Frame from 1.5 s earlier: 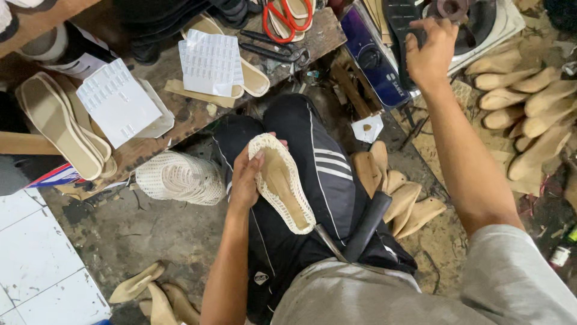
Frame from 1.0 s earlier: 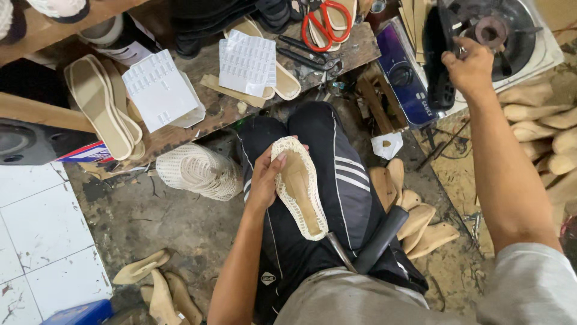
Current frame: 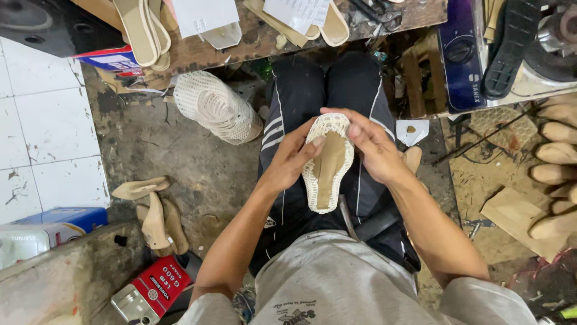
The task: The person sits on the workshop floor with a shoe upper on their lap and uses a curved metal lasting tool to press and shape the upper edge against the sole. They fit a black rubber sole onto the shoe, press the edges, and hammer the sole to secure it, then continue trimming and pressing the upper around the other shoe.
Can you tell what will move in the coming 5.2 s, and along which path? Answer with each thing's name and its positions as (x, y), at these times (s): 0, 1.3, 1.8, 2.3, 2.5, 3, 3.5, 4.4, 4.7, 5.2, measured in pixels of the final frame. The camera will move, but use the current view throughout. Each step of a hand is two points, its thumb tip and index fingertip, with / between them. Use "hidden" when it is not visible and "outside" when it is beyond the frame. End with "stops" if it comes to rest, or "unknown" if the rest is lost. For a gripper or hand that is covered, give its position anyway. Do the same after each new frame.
cream mesh shoe upper on wooden last: (328, 162) (325, 126) (269, 102) (261, 98) (266, 94) (284, 109) (319, 157) (292, 100) (279, 89) (271, 72)
black rubber sole: (511, 43) (511, 43) (523, 31) (565, 30) (540, 28) (466, 52) (426, 60) (388, 77) (316, 118) (288, 127)
left hand: (325, 142)/(332, 121) (266, 60)/(321, 54) (262, 91)/(244, 54) (261, 91)/(237, 57) (266, 88)/(243, 53) (296, 109)/(278, 73) (336, 174)/(334, 146) (301, 89)/(280, 42) (274, 75)/(270, 32) (293, 85)/(278, 45)
right hand: (348, 126)/(326, 114) (346, 175)/(365, 135) (518, 23)/(533, 11) outside (557, 27)/outside (493, 52)/(428, 35) (468, 43)/(416, 26) (388, 94)/(380, 78) (335, 113)/(320, 99) (318, 115)/(308, 113)

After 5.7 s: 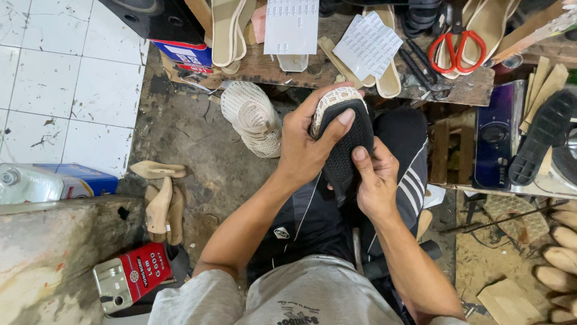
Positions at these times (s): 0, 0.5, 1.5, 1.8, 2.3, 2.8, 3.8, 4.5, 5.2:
cream mesh shoe upper on wooden last: (335, 103) (331, 101) (316, 99) (305, 129) (317, 106) (317, 106) (354, 119) (360, 174) (364, 172)
black rubber sole: (346, 149) (339, 150) (305, 119) (322, 111) (301, 122) (302, 124) (348, 142) (358, 219) (359, 208)
left hand: (349, 114)/(350, 86) (341, 115)/(345, 89) (286, 69)/(293, 57) (301, 54)/(307, 49) (275, 71)/(285, 59) (276, 71)/(286, 59) (333, 138)/(308, 106) (344, 220)/(342, 196) (355, 202)/(352, 177)
right hand: (359, 150)/(349, 148) (350, 149)/(340, 150) (325, 138)/(325, 155) (334, 124)/(331, 143) (318, 143)/(326, 160) (316, 139)/(314, 155) (386, 181)/(394, 166) (366, 213)/(397, 179) (365, 209)/(387, 181)

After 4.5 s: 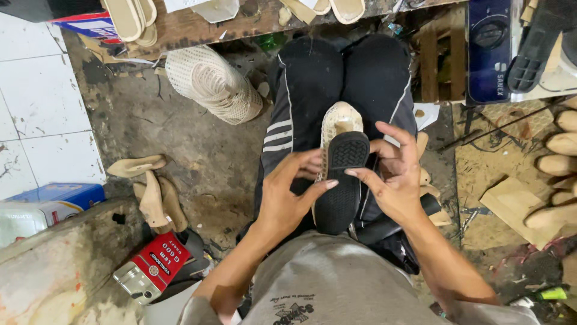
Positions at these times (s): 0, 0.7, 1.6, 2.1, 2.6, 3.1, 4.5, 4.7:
cream mesh shoe upper on wooden last: (335, 131) (339, 127) (331, 142) (363, 112) (358, 107) (340, 102) (321, 82) (319, 87)
black rubber sole: (343, 181) (341, 171) (339, 181) (370, 150) (356, 145) (339, 135) (324, 105) (321, 114)
left hand: (328, 187)/(320, 161) (336, 164)/(327, 138) (347, 170)/(332, 115) (380, 154)/(371, 94) (377, 158)/(398, 109) (353, 144)/(354, 106) (307, 114)/(292, 88) (304, 122)/(292, 93)
right hand: (351, 171)/(378, 125) (348, 168)/(367, 132) (353, 182)/(370, 93) (373, 145)/(413, 125) (379, 136)/(400, 128) (345, 135)/(378, 120) (328, 108)/(344, 90) (347, 117)/(356, 99)

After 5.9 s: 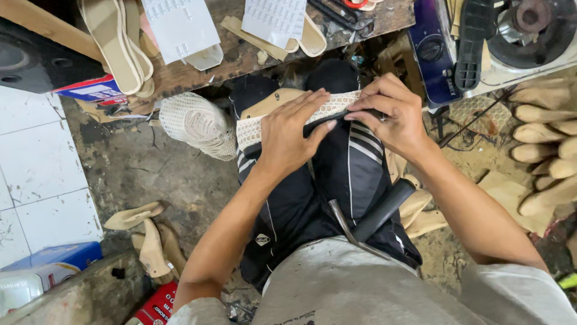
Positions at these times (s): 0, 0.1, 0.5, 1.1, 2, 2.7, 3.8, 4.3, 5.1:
cream mesh shoe upper on wooden last: (284, 113) (286, 114) (286, 115) (286, 109) (322, 114) (322, 116) (309, 118) stops
black rubber sole: (316, 125) (315, 125) (306, 128) (312, 122) (304, 151) (303, 157) (299, 154) (312, 138) (319, 135)
left hand: (331, 124)/(325, 98) (334, 123)/(328, 99) (326, 125)/(322, 102) (332, 122)/(325, 91) (309, 155)/(302, 117) (307, 160)/(298, 127) (295, 160)/(285, 134) (292, 153)/(293, 132) (325, 141)/(308, 134)
right hand: (346, 120)/(351, 104) (345, 120)/(348, 103) (335, 125)/(332, 102) (341, 109)/(334, 92) (315, 147)/(321, 139) (312, 153)/(320, 143) (302, 155)/(307, 146) (342, 144)/(343, 109) (346, 138)/(349, 123)

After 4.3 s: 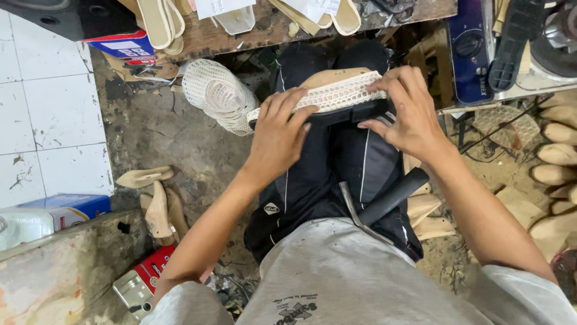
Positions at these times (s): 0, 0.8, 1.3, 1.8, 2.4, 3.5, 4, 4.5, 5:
black rubber sole: (332, 116) (339, 115) (344, 111) (339, 111) (331, 119) (335, 112) (322, 121) (324, 118) (327, 120)
left hand: (310, 129)/(313, 107) (344, 122)/(328, 112) (350, 117)/(332, 111) (346, 115)/(328, 111) (320, 128)/(318, 118) (331, 119)/(325, 112) (311, 127)/(307, 117) (314, 124)/(309, 116) (313, 127)/(307, 100)
right hand: (361, 127)/(369, 89) (366, 122)/(372, 106) (368, 116)/(372, 92) (360, 120)/(355, 86) (349, 124)/(345, 112) (340, 118)/(345, 96) (329, 130)/(333, 117) (327, 120)/(336, 107) (320, 129)/(327, 93)

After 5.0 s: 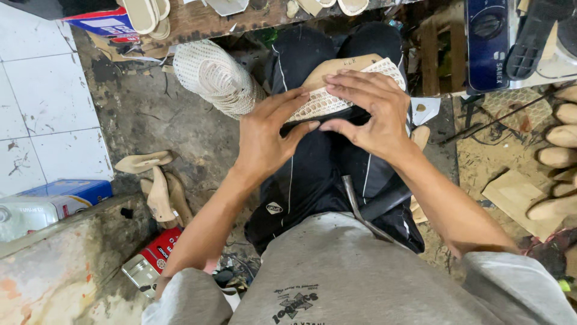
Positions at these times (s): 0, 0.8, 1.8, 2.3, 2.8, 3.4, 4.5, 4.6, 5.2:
cream mesh shoe upper on wooden last: (330, 92) (327, 92) (305, 75) (318, 95) (317, 104) (325, 148) (333, 152) (336, 152) (340, 147)
black rubber sole: (328, 117) (318, 117) (296, 96) (312, 96) (315, 104) (345, 146) (352, 147) (355, 144) (359, 140)
curved metal hammer with black handle: (380, 204) (380, 204) (380, 204) (380, 204) (380, 204) (420, 203) (406, 138) (411, 129) (401, 123)
left hand: (314, 124)/(307, 95) (279, 119)/(279, 100) (217, 62)/(242, 40) (257, 34)/(324, 10) (270, 36)/(331, 20) (326, 99)/(340, 75) (335, 75)/(360, 109) (337, 75)/(362, 110) (341, 74)/(367, 108)
right hand: (321, 127)/(329, 88) (323, 118)/(326, 86) (343, 134)/(327, 67) (316, 174)/(333, 112) (372, 177)/(352, 146) (410, 208)/(413, 191) (383, 145)/(378, 137) (383, 141)/(379, 130) (389, 125)/(387, 118)

